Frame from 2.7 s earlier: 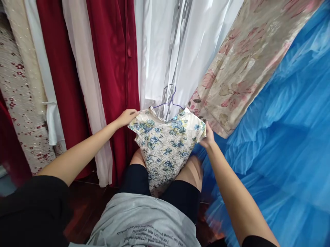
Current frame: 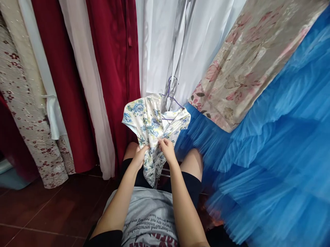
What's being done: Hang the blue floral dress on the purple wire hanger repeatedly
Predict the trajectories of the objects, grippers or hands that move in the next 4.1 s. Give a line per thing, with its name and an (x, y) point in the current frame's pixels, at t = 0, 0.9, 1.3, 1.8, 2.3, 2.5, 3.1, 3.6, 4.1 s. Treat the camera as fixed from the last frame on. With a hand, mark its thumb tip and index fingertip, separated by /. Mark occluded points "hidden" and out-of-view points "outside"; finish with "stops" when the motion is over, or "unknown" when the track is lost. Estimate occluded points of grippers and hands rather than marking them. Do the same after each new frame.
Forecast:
blue floral dress: (154, 136) (161, 137) (162, 135) (161, 137) (163, 142) (165, 152) (180, 151) (171, 143) (164, 141)
left hand: (149, 144)/(147, 141) (163, 152)/(162, 154) (160, 147)/(159, 146) (161, 95)/(161, 99) (141, 115)/(143, 118) (161, 120)/(159, 123) (173, 151)/(162, 151) (167, 123)/(158, 127) (134, 122)/(130, 122)
right hand: (161, 140)/(162, 145) (167, 110)/(167, 112) (171, 105)/(171, 108) (165, 118)/(166, 122) (169, 130)/(169, 136) (171, 148)/(174, 145) (199, 127)/(197, 126) (191, 107)/(192, 107) (184, 108)/(185, 108)

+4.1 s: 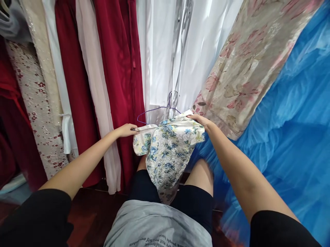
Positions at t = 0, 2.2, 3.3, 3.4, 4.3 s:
purple wire hanger: (168, 110) (177, 104) (179, 114) stops
left hand: (140, 134)/(136, 133) (156, 139)/(156, 137) (170, 164)/(167, 159) (170, 164)/(168, 159) (175, 169)/(174, 172)
right hand: (187, 118)/(188, 118) (195, 126)/(200, 118) (169, 160)/(171, 167) (170, 160)/(172, 167) (179, 156)/(183, 164)

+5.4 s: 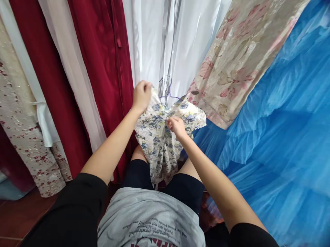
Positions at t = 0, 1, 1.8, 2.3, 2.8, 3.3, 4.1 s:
blue floral dress: (165, 137) (171, 161) (176, 155) (159, 143) (165, 144) (166, 142) (162, 140)
left hand: (149, 85)/(149, 91) (187, 131)/(184, 136) (151, 157)/(152, 151) (134, 116)/(132, 116) (152, 110)/(151, 110) (148, 104)/(153, 103) (129, 112)/(128, 107)
right hand: (169, 119)/(170, 123) (191, 138)/(187, 144) (196, 127)/(197, 123) (181, 121)/(181, 118) (191, 120)/(190, 112) (200, 120)/(201, 106) (198, 115)/(188, 117)

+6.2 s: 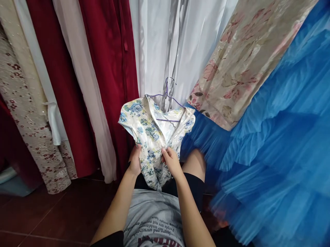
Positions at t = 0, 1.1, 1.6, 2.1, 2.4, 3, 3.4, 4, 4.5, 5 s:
blue floral dress: (156, 143) (160, 137) (162, 140) (160, 142) (166, 158) (179, 152) (165, 147) (162, 137) (163, 137) (161, 141)
left hand: (148, 145)/(151, 143) (160, 158)/(158, 158) (164, 98)/(165, 102) unknown
right hand: (162, 149)/(164, 156) (167, 103)/(168, 105) (165, 109)/(164, 115) (159, 133)/(159, 138) (164, 152)/(166, 147) (198, 128)/(198, 127) (181, 111)/(182, 111) (184, 111)/(184, 109) (184, 109)/(186, 108) (187, 112)/(193, 116)

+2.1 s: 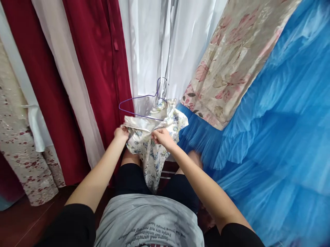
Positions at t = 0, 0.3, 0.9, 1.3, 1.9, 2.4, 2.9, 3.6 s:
blue floral dress: (154, 144) (160, 160) (173, 154) (159, 149) (156, 138) (157, 139) (155, 143) (157, 139)
right hand: (153, 135)/(152, 141) (158, 155)/(160, 149) (191, 129)/(191, 128) (175, 112)/(176, 112) (177, 112)/(178, 110) (178, 110)/(180, 109) (181, 113)/(186, 118) (185, 108)/(186, 115)

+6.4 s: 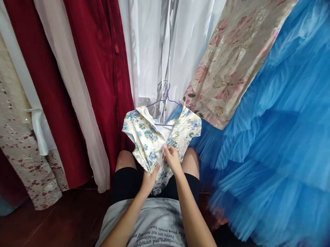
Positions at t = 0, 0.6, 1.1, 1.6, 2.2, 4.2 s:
left hand: (158, 164)/(154, 155) (155, 155)/(152, 150) (168, 158)/(168, 160) (164, 151)/(164, 153) (146, 97)/(147, 101) (131, 112)/(128, 112)
right hand: (166, 145)/(167, 151) (167, 153)/(170, 162) (169, 141)/(168, 149) (171, 107)/(169, 110) (164, 124)/(166, 130) (177, 127)/(179, 127)

